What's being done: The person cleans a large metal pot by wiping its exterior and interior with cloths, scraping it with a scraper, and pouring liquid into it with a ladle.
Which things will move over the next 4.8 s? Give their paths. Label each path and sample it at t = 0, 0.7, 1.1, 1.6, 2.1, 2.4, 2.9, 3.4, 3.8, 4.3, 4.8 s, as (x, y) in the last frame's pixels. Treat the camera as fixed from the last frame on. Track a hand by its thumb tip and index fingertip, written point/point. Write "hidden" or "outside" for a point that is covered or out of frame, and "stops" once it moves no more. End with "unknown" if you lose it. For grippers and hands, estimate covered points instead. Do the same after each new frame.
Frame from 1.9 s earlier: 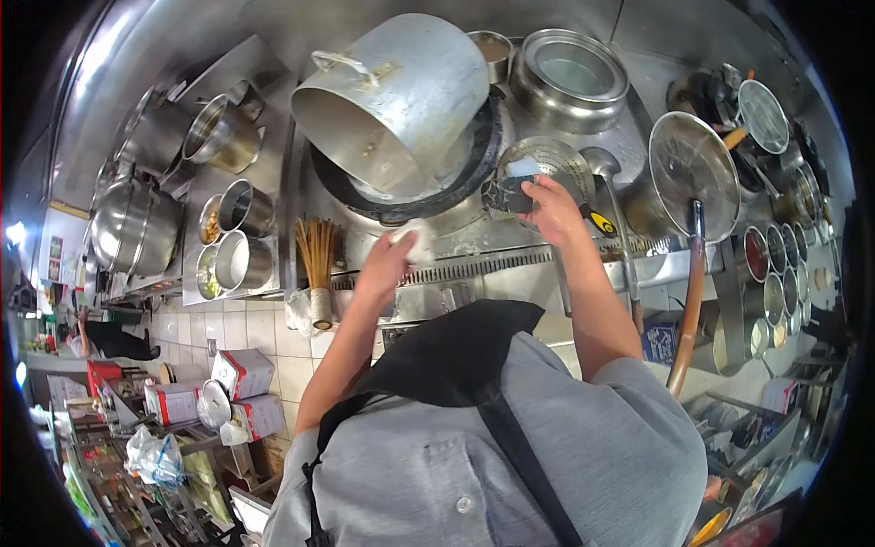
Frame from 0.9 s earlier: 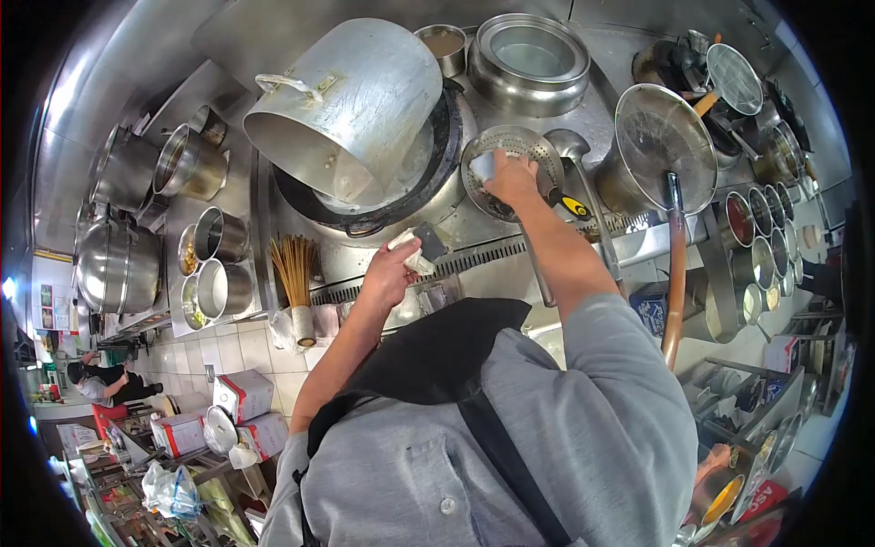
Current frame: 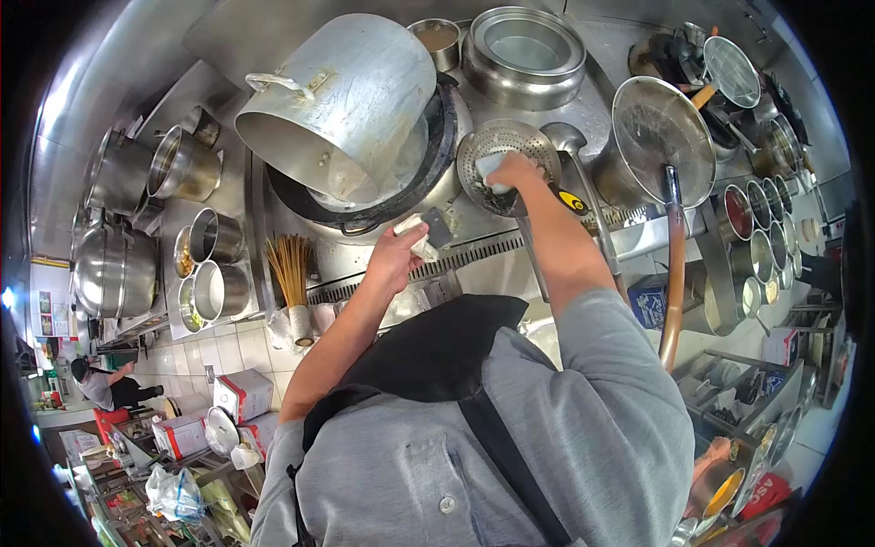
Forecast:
white cloth: (416, 237) (488, 173) (471, 193) (476, 195) (316, 191) (265, 120) (288, 107) stops
blue and green scouring cloth: (492, 170) (559, 186) (518, 178) (505, 178) (485, 111) (364, 88) (312, 117) (275, 162) (300, 145) (345, 130) (315, 126)
dark gray abrasive sheet: (436, 228) (504, 157) stops
left hand: (424, 223)/(418, 220) (496, 155)/(489, 167) (480, 181)/(483, 177) (469, 175)/(487, 180) (290, 182)/(312, 172) (245, 108)/(271, 100) (272, 96)/(286, 95) stops
right hand: (491, 185)/(509, 164) (552, 193)/(548, 169) (518, 192)/(523, 158) (498, 203)/(503, 171) (483, 124)/(502, 110) (375, 103)/(387, 74) (350, 128)/(337, 105) (318, 163)/(312, 142) (342, 145)/(342, 125) (371, 142)/(390, 106) (336, 139)/(357, 100)

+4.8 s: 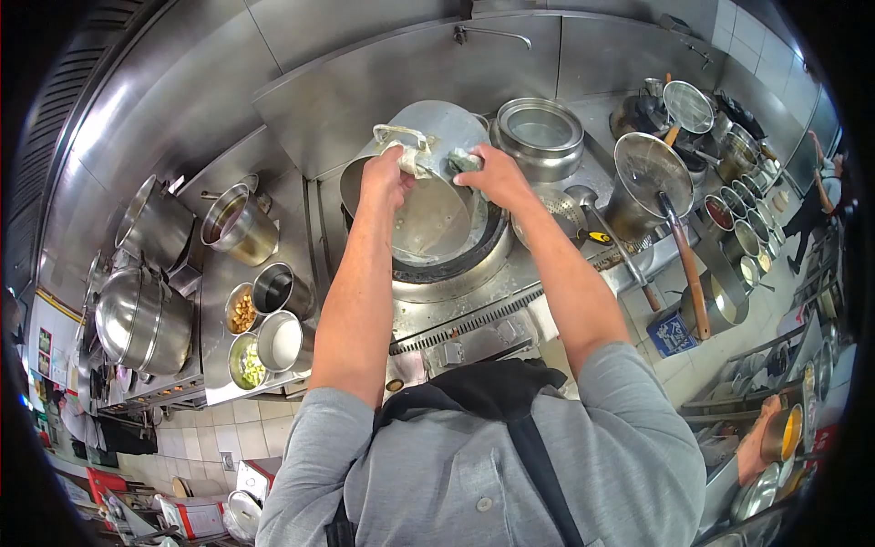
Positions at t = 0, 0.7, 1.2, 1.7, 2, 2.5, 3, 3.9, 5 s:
blue and green scouring cloth: (463, 163) (466, 159) (463, 147) (447, 160) (444, 156) (455, 131) (446, 119) (384, 122) (422, 137)
right hand: (464, 180)/(472, 156) (458, 174)/(468, 156) (469, 168)/(472, 150) (470, 169)/(456, 155) (471, 159)/(454, 144) (472, 142)/(464, 131) (460, 127)/(453, 118) (403, 126)/(386, 114) (445, 139)/(421, 130)

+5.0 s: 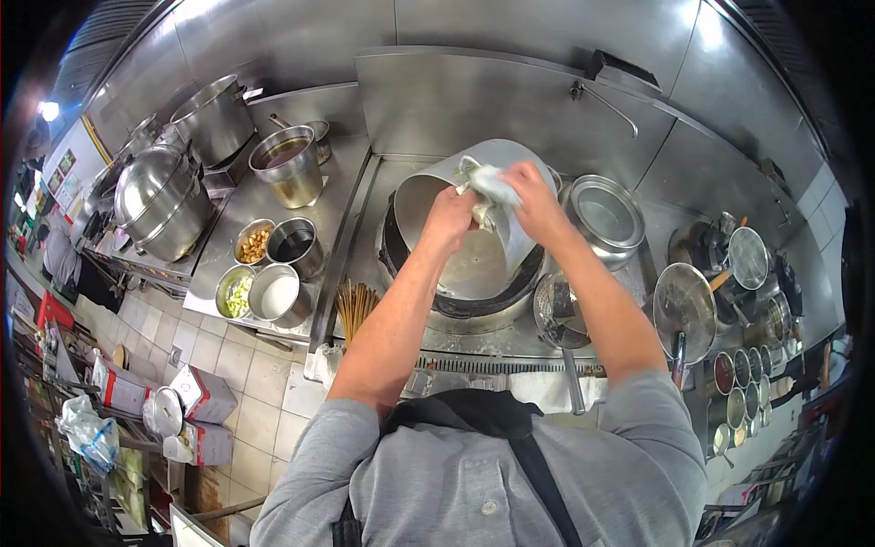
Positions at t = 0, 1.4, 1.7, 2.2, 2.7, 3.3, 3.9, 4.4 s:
large aluminum stockpot: (474, 215) (476, 197) (472, 193) (469, 192) (469, 193) (478, 198) stops
white cloth: (477, 205) (443, 165) (442, 165) (437, 163) (484, 220) (453, 200) stops
blue and green scouring cloth: (494, 185) (542, 196) (533, 181) (514, 145) (517, 146) (504, 176) (537, 177) (492, 169)
left hand: (478, 191)/(484, 189) (441, 154)/(447, 158) (443, 158)/(445, 157) (436, 157)/(439, 159) (492, 212)/(487, 218) (463, 192)/(464, 190) stops
right hand: (514, 197)/(496, 178) (544, 211)/(543, 200) (538, 195)/(536, 187) (527, 154)/(522, 149) (524, 157)/(522, 152) (510, 194)/(508, 183) (539, 192)/(539, 179) (500, 185)/(497, 175)

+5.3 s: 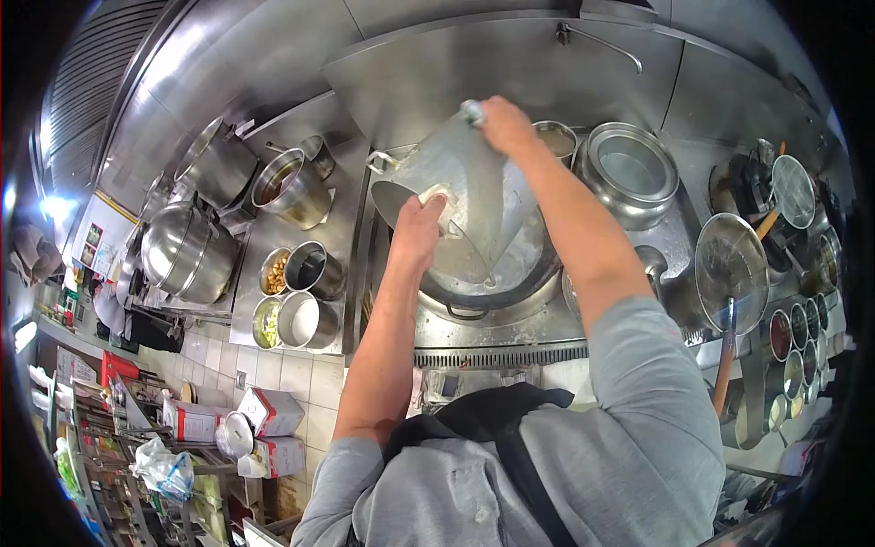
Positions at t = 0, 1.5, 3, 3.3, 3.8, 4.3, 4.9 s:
white cloth: (439, 204) (423, 207) (376, 356) (387, 348) (437, 253) (462, 245) (461, 248)
blue and green scouring cloth: (472, 112) (579, 259) (595, 349) (606, 351) (567, 176) (457, 206) (504, 140)
left hand: (440, 192)/(446, 192) (421, 194)/(430, 191) (365, 349)/(377, 344) (375, 338)/(388, 334) (436, 251)/(447, 253) (476, 238)/(480, 241) (468, 240)/(469, 243)
right hand: (471, 131)/(467, 122) (573, 265)/(577, 249) (587, 359)/(605, 341) (601, 362)/(619, 345) (564, 193)/(583, 174) (468, 216)/(463, 199) (504, 164)/(501, 153)

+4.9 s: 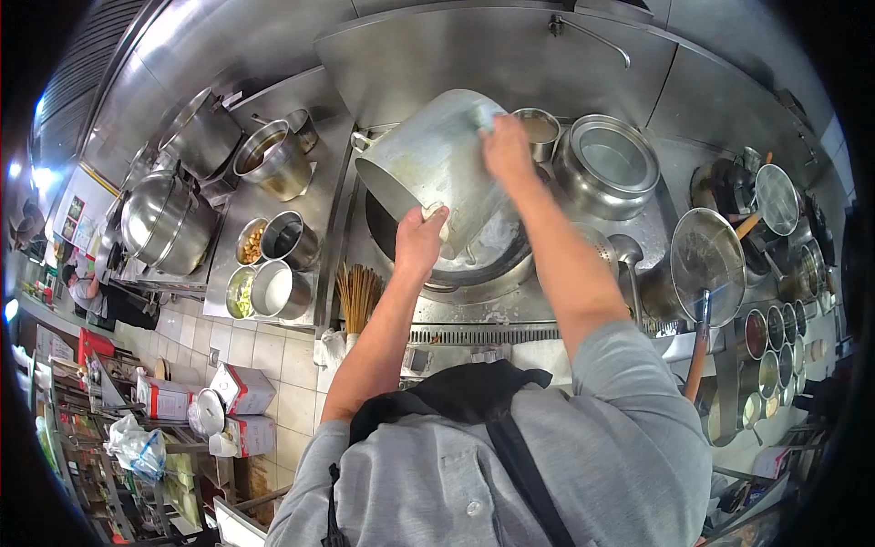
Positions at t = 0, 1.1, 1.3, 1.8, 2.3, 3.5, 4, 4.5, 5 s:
large aluminum stockpot: (436, 170) (444, 163) (439, 165) (441, 167) (439, 161) (451, 166) stops
white cloth: (436, 217) (436, 219) (436, 219) (437, 218) (431, 203) (422, 208) stops
blue and green scouring cloth: (485, 118) (448, 162) (497, 109) (426, 122) (420, 175) (404, 173) (383, 155) (363, 147) (357, 148)
left hand: (443, 210)/(444, 214) (444, 210)/(443, 217) (445, 212)/(444, 218) (445, 211)/(440, 223) (445, 213)/(440, 216) (432, 211)/(436, 210) (431, 210)/(430, 214) stops
right hand: (484, 141)/(482, 129) (465, 180)/(461, 159) (503, 131)/(502, 121) (440, 130)/(438, 122) (442, 182)/(421, 164) (421, 184)/(409, 175) (400, 165)/(387, 154) (381, 153)/(369, 145) (373, 152)/(362, 145)

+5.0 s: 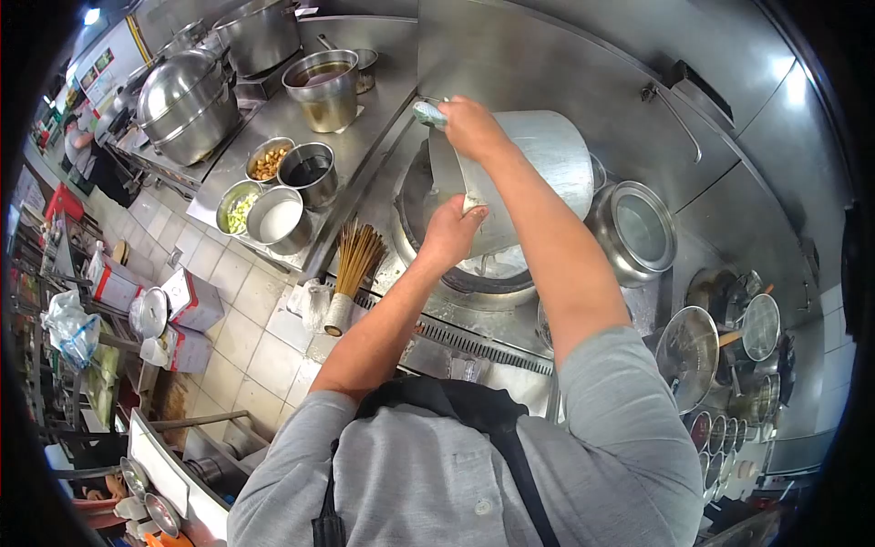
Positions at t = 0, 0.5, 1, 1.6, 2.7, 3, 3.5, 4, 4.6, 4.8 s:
white cloth: (473, 204) (478, 211) (478, 209) (463, 222) (368, 309) (371, 319) (399, 312) (386, 314) (384, 294) (353, 292)
blue and green scouring cloth: (429, 115) (444, 116) (563, 122) (617, 216) (559, 316) stops
long steel ladle: (690, 358) (690, 358) (690, 358) (690, 358) (690, 358) (690, 358) (690, 358) (648, 362) (626, 364) (629, 375)
left hand: (483, 209)/(477, 209) (486, 216)/(483, 217) (484, 214)/(480, 215) (476, 218)/(470, 214) (362, 295)/(380, 297) (367, 303)/(381, 302) (396, 298)/(406, 295) (380, 309)/(386, 303) (381, 284)/(392, 282) (343, 277)/(363, 279)
right hand: (452, 128)/(444, 115) (463, 130)/(457, 120) (562, 144)/(561, 137) (608, 227)/(617, 230) (530, 365)/(533, 356) (585, 368)/(582, 361) (628, 267)/(629, 262) (632, 240)/(634, 242) (589, 419)/(598, 422) (605, 417)/(613, 417)

